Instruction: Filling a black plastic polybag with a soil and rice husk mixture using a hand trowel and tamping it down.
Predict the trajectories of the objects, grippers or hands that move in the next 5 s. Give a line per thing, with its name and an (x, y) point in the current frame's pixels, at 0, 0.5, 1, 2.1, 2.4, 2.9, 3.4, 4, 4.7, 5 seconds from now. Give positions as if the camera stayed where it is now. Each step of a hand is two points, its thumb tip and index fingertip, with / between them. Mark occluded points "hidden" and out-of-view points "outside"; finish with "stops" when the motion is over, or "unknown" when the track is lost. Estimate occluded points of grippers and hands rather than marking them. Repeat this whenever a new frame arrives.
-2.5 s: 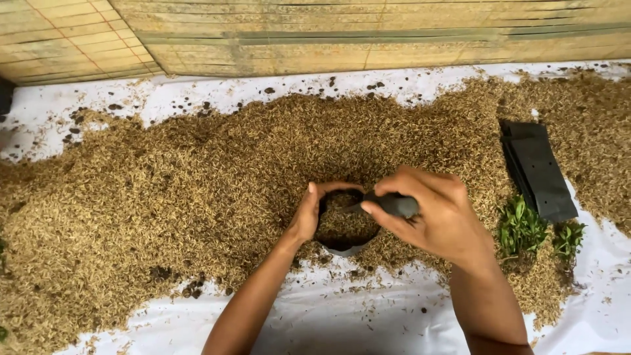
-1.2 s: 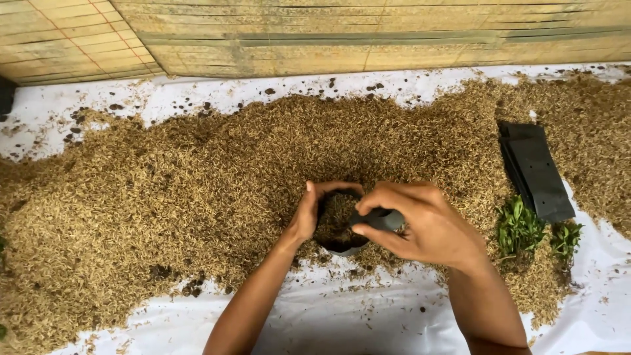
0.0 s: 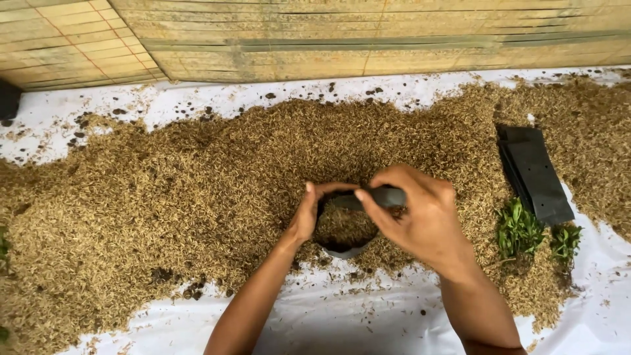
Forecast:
black hand trowel: (365, 199) (385, 219) (366, 236) (396, 211) (387, 222) (367, 209) (355, 204) (374, 200) (374, 201) (367, 220)
left hand: (310, 178)/(370, 188) (286, 206)/(346, 181) (301, 216)/(341, 187) (312, 200)/(356, 189) (305, 207)/(349, 187) (305, 206)/(357, 184) (306, 200)/(360, 181) (304, 202)/(357, 183) (309, 203)/(360, 183) (310, 204)/(362, 184)
right hand: (368, 191)/(373, 190) (379, 223)/(382, 214) (362, 241)/(362, 224) (390, 222)/(386, 202) (383, 232)/(376, 215) (364, 218)/(358, 207) (357, 213)/(353, 199) (366, 207)/(371, 195) (368, 203)/(377, 195) (363, 223)/(367, 215)

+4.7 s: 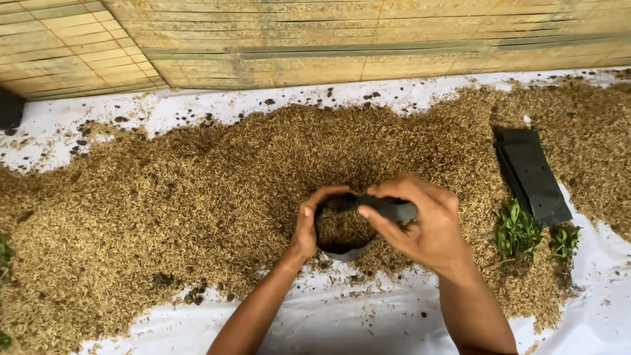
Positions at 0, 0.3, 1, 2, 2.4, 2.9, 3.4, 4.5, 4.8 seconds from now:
black hand trowel: (373, 205) (366, 225) (399, 168) (384, 173) (395, 182) (410, 191) (354, 230) (340, 197) (343, 195)
left hand: (309, 207)/(359, 188) (310, 209)/(361, 189) (300, 174)/(310, 163) (301, 185)/(317, 181) (330, 189)/(340, 179) (295, 204)/(333, 181) (300, 218)/(347, 193) (305, 191)/(338, 192) (326, 172)/(359, 187)
right hand: (366, 207)/(376, 200) (362, 227)/(366, 219) (413, 155)/(426, 149) (410, 181)/(406, 177) (421, 189)/(419, 174) (416, 192)/(422, 181) (355, 221)/(345, 214) (342, 188)/(332, 187) (345, 187)/(338, 186)

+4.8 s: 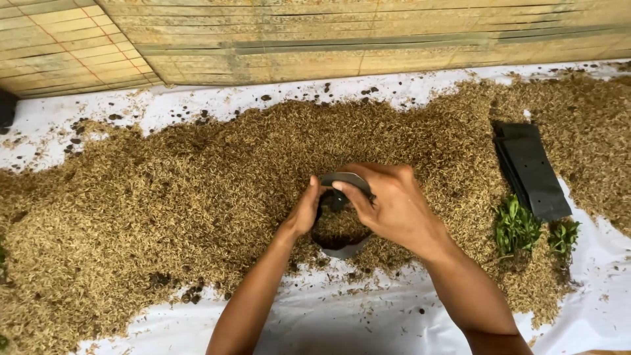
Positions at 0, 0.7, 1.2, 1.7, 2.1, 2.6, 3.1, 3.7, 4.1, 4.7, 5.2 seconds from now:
black hand trowel: (339, 189) (366, 190) (371, 208) (368, 215) (350, 230) (349, 210) (365, 192) (342, 198) (365, 207) (404, 129) (332, 150)
left hand: (322, 167)/(356, 181) (334, 166)/(371, 194) (326, 162)/(373, 188) (286, 221)/(324, 182) (294, 222)/(313, 184) (300, 218)/(332, 186) (303, 190)/(355, 181) (301, 187)/(355, 181) (309, 182)/(354, 185) (308, 171)/(317, 173) (286, 166)/(288, 162)
right hand: (341, 182)/(334, 181) (366, 183)/(361, 178) (377, 204)/(370, 201) (373, 212)/(370, 210) (352, 226)/(352, 223) (356, 206)/(354, 206) (372, 184)/(369, 184) (344, 192)/(340, 193) (369, 203)/(368, 201) (396, 137)/(386, 127) (351, 141)/(340, 146)

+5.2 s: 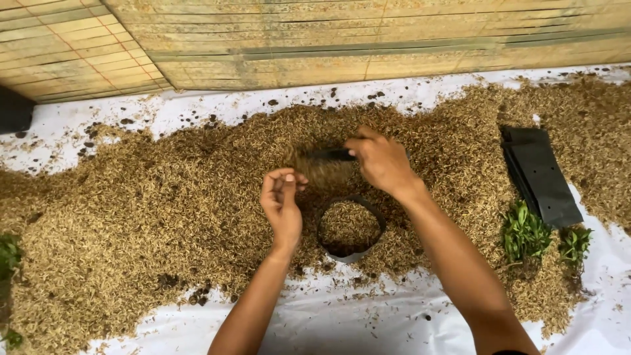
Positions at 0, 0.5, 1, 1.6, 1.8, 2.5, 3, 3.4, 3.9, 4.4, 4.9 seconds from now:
black hand trowel: (337, 156) (354, 177) (363, 169) (390, 212) (386, 212) (406, 209) (416, 210) (440, 169) (383, 214) (372, 201) (342, 205)
left hand: (292, 172)/(293, 168) (297, 173)/(301, 167) (293, 171)/(302, 160) (304, 193)/(343, 183) (304, 194)/(343, 182) (307, 192)/(345, 182) (306, 194)/(344, 184) (298, 213)/(343, 189) (306, 221)/(345, 192) (306, 217)/(346, 192) (306, 212)/(347, 190)
right hand: (356, 147)/(346, 152) (368, 179)/(366, 173) (371, 166)/(366, 168) (398, 203)/(383, 191) (395, 203)/(380, 190) (417, 198)/(402, 185) (441, 202)/(441, 206) (426, 172)/(415, 171) (377, 217)/(369, 214) (368, 200)/(363, 198) (337, 198)/(331, 195)

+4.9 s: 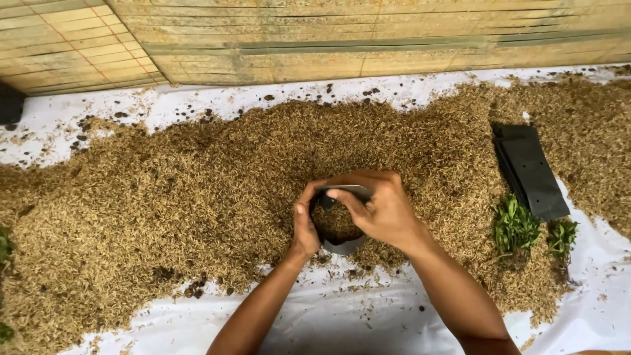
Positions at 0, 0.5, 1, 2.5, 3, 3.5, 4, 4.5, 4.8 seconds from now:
black hand trowel: (337, 195) (357, 220) (375, 198) (363, 189) (381, 208) (354, 226) (347, 211) (369, 188) (371, 198)
left hand: (302, 202)/(343, 182) (302, 205)/(346, 181) (309, 207)/(351, 183) (316, 182)/(347, 179) (306, 191)/(354, 179) (300, 195)/(347, 180) (302, 198)/(351, 182) (314, 205)/(357, 188) (313, 207)/(356, 187)
right hand: (332, 188)/(326, 185) (353, 219)/(345, 214) (371, 197)/(367, 192) (358, 186)/(354, 183) (375, 209)/(371, 205) (349, 226)/(345, 222) (342, 209)/(338, 206) (366, 188)/(360, 186) (363, 197)/(359, 195)

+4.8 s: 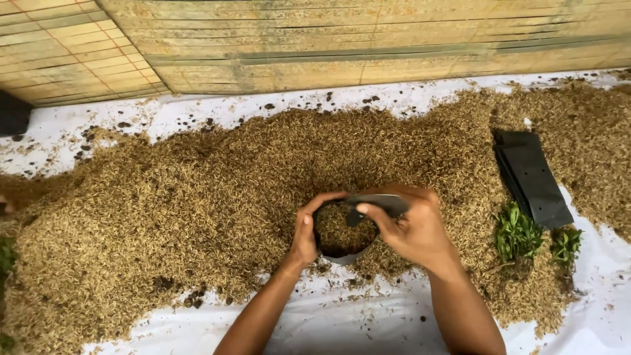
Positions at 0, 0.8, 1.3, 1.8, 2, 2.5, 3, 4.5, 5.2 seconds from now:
black hand trowel: (369, 206) (396, 152) (353, 177) (378, 182) (389, 167) (359, 195) (412, 158) (362, 167) (350, 177)
left hand: (311, 215)/(354, 194) (298, 180)/(306, 176) (299, 183)/(308, 180) (300, 182)/(310, 181) (289, 181)/(314, 190) (304, 189)/(336, 184) (303, 188)/(308, 211) (342, 229)/(338, 229) (349, 231)/(347, 229)
right hand: (361, 205)/(357, 203) (405, 157)/(401, 163) (365, 182)/(353, 170) (396, 180)/(377, 173) (405, 170)/(394, 169) (356, 203)/(346, 193) (403, 162)/(395, 159) (362, 178)/(358, 158) (372, 190)/(368, 169)

